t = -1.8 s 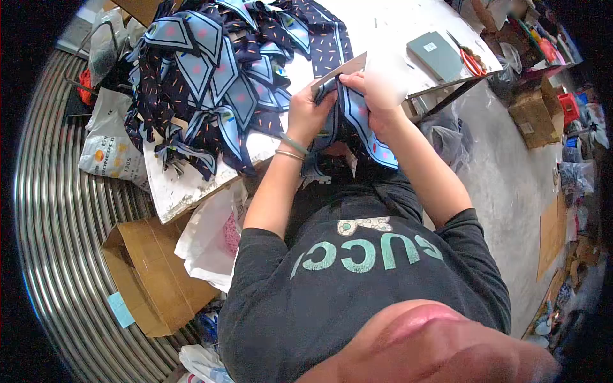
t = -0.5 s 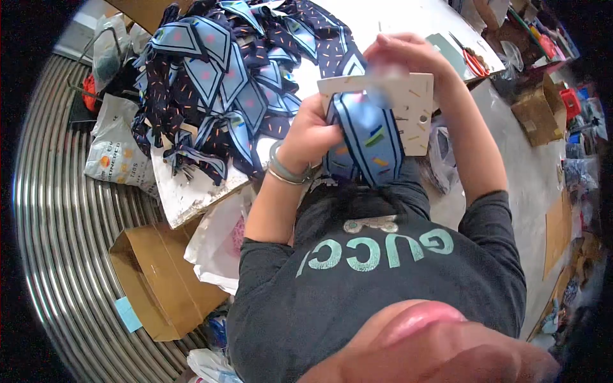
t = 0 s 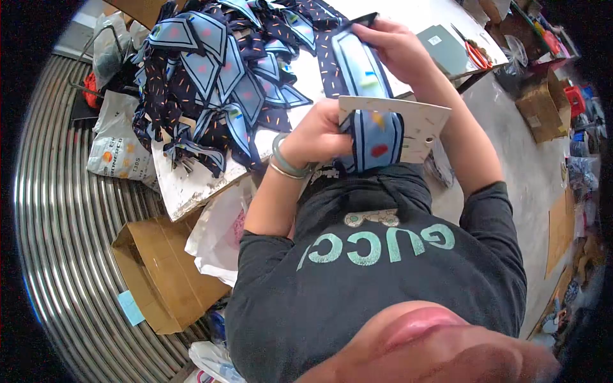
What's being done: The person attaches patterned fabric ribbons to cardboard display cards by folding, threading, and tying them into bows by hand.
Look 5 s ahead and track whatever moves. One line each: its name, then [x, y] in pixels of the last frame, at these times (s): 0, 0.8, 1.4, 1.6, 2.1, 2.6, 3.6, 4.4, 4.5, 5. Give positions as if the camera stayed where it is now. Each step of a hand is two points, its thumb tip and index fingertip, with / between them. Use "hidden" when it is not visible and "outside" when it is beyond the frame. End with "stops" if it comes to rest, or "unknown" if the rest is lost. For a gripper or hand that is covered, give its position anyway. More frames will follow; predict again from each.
beige patterned display card: [395, 126] [377, 93] [378, 100] [380, 98] [384, 105] [363, 74] [234, 22] [329, 25] [332, 24] [353, 26]
blue and navy patterned ribbon: [370, 129] [361, 116] [358, 110] [360, 106] [364, 114] [345, 98] [292, 80] [363, 74] [365, 71] [371, 72]
left hand: [367, 142]/[379, 125] [353, 108]/[360, 86] [356, 107]/[368, 87] [353, 102]/[366, 88] [351, 108]/[368, 95] [322, 92]/[331, 93] [215, 43]/[230, 33] [337, 39]/[331, 31] [342, 43]/[334, 34] [369, 42]/[351, 25]
right hand: [360, 25]/[351, 28] [378, 70]/[374, 65] [373, 73]/[356, 68] [370, 71]/[351, 70] [358, 83]/[344, 66] [354, 71]/[352, 56] [461, 179]/[465, 177] [405, 64]/[408, 47] [401, 62]/[401, 48] [385, 48]/[388, 41]

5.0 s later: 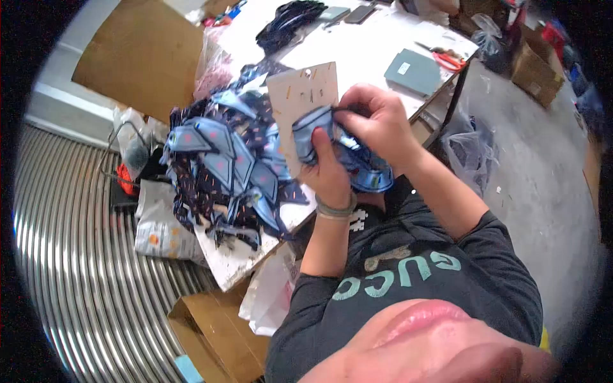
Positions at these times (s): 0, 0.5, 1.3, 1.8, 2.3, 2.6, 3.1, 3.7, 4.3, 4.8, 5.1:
beige patterned display card: [305, 115] [324, 123] [295, 132] [340, 113] [336, 121] [339, 130] [356, 134] [373, 146] [365, 138] [346, 137] [329, 133]
blue and navy patterned ribbon: [335, 144] [340, 152] [325, 157] [350, 138] [342, 139] [339, 142] [357, 148] [372, 158] [366, 151] [347, 155] [330, 150]
left hand: [321, 122]/[304, 113] [320, 143]/[307, 125] [279, 154]/[295, 124] [321, 129]/[338, 119] [318, 132]/[333, 122] [308, 140]/[337, 123] [335, 137]/[350, 131] [350, 141]/[364, 138] [335, 147]/[353, 139] [310, 144]/[327, 126] [294, 146]/[312, 125]
right hand: [342, 116]/[341, 109] [374, 114]/[364, 111] [462, 95]/[458, 89] [384, 150]/[376, 135] [392, 135]/[382, 117] [371, 145]/[360, 137] [387, 165]/[371, 162] [407, 180]/[395, 175] [383, 161]/[389, 154] [374, 151]/[369, 134] [370, 161]/[379, 155]

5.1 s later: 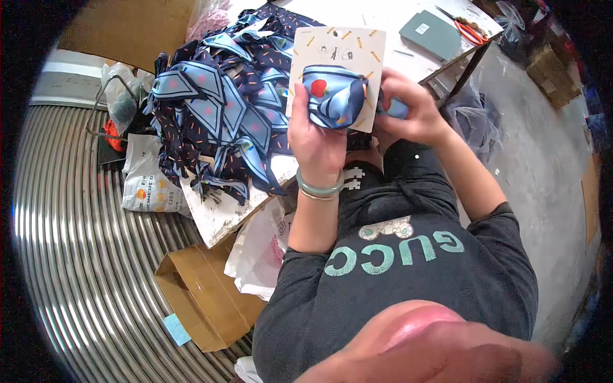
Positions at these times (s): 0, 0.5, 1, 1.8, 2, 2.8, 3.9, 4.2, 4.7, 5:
beige patterned display card: [335, 77] [373, 119] [330, 92] [358, 101] [350, 102] [339, 94] [334, 91] [329, 85] [322, 86] [320, 87]
blue and navy patterned ribbon: [335, 96] [349, 129] [329, 107] [349, 115] [340, 116] [337, 110] [338, 99] [336, 98] [338, 98] [343, 99]
left hand: [292, 88]/[316, 66] [321, 98]/[348, 96] [293, 98]/[319, 79] [313, 97]/[336, 87] [304, 97]/[331, 86] [321, 99]/[340, 107] [317, 91]/[337, 95] [313, 100]/[323, 90] [313, 114]/[316, 94] [321, 123]/[316, 103]
right hand: [380, 114]/[392, 109] [385, 130]/[355, 97] [394, 123]/[389, 112] [371, 144]/[354, 138] [377, 136]/[359, 121] [367, 123]/[358, 117] [365, 112]/[363, 104] [370, 99]/[369, 85] [372, 89]/[370, 75] [368, 86]/[376, 82]

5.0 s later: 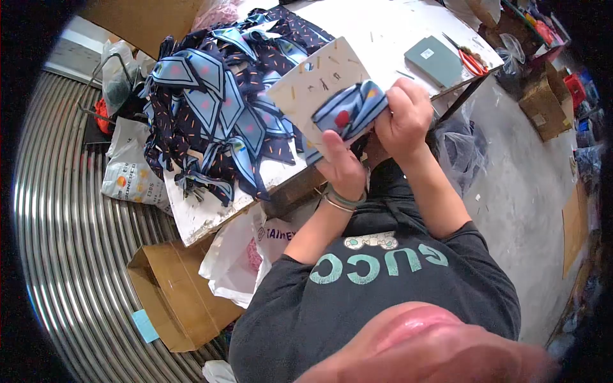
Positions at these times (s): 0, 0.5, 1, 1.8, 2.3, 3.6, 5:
beige patterned display card: [328, 98] [328, 90] [354, 113] [364, 132] [366, 135] [361, 120] [348, 114]
blue and navy patterned ribbon: [349, 113] [331, 111] [348, 126] [350, 149] [351, 156] [353, 137] [341, 123]
left hand: [324, 133]/[321, 112] [292, 117]/[318, 93] [313, 119]/[345, 108] [323, 130]/[338, 119] [324, 140]/[333, 122] [361, 164]/[361, 139] [352, 139]/[337, 121]
right hand: [375, 104]/[384, 101] [386, 93]/[370, 90] [384, 120]/[363, 108] [394, 157]/[372, 143] [397, 135]/[371, 129] [394, 136]/[382, 124] [412, 116]/[412, 103]

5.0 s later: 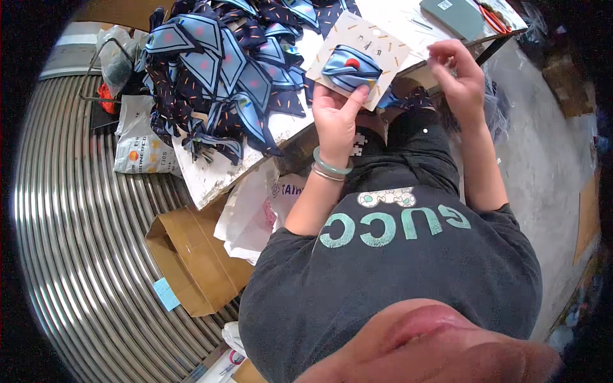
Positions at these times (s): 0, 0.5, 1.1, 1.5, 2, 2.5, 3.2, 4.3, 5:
beige patterned display card: [358, 60] [358, 61] [360, 63] [361, 68] [359, 63] [368, 64] [369, 51] [437, 89] [398, 110]
blue and navy patterned ribbon: [351, 70] [354, 71] [352, 75] [357, 76] [350, 71] [367, 74] [383, 72] [426, 100] [389, 124]
left hand: [364, 87]/[346, 68] [376, 93]/[353, 72] [370, 93]/[349, 73] [370, 96]/[350, 75] [344, 83]/[345, 66] [342, 83]/[353, 76] [346, 75]/[354, 60] [381, 97]/[416, 80] [340, 93]/[375, 86]
right hand: [432, 64]/[430, 50] [380, 80]/[379, 72] [381, 84]/[379, 77] [384, 74]/[380, 69] [389, 85]/[381, 66] [402, 56]/[394, 59] [456, 108]/[454, 96] [461, 119]/[449, 86] [425, 154]/[409, 112]

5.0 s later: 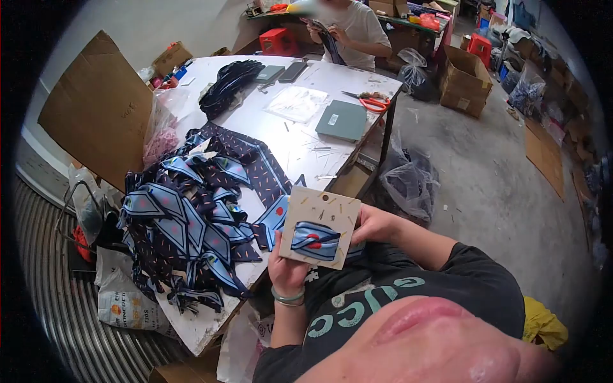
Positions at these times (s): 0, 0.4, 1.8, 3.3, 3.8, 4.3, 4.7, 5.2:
beige patterned display card: [320, 228] [326, 242] [310, 201] [296, 216] [302, 221] [267, 222] [231, 201] [183, 206]
blue and navy patterned ribbon: [316, 241] [321, 255] [305, 214] [292, 223] [296, 229] [283, 235] [263, 220] [251, 216]
left hand: [277, 234]/[297, 219] [280, 244]/[302, 234] [273, 209]/[290, 194] [284, 237]/[267, 217] [291, 244]/[280, 223] [259, 239]/[253, 229] [211, 227]/[206, 226] [141, 241]/[138, 240]
right hand: [348, 248]/[325, 226] [352, 261]/[327, 241] [340, 228]/[320, 215] [327, 231]/[306, 215] [321, 218]/[306, 217] [330, 246]/[316, 244] [359, 219]/[353, 215] [408, 204]/[398, 200]

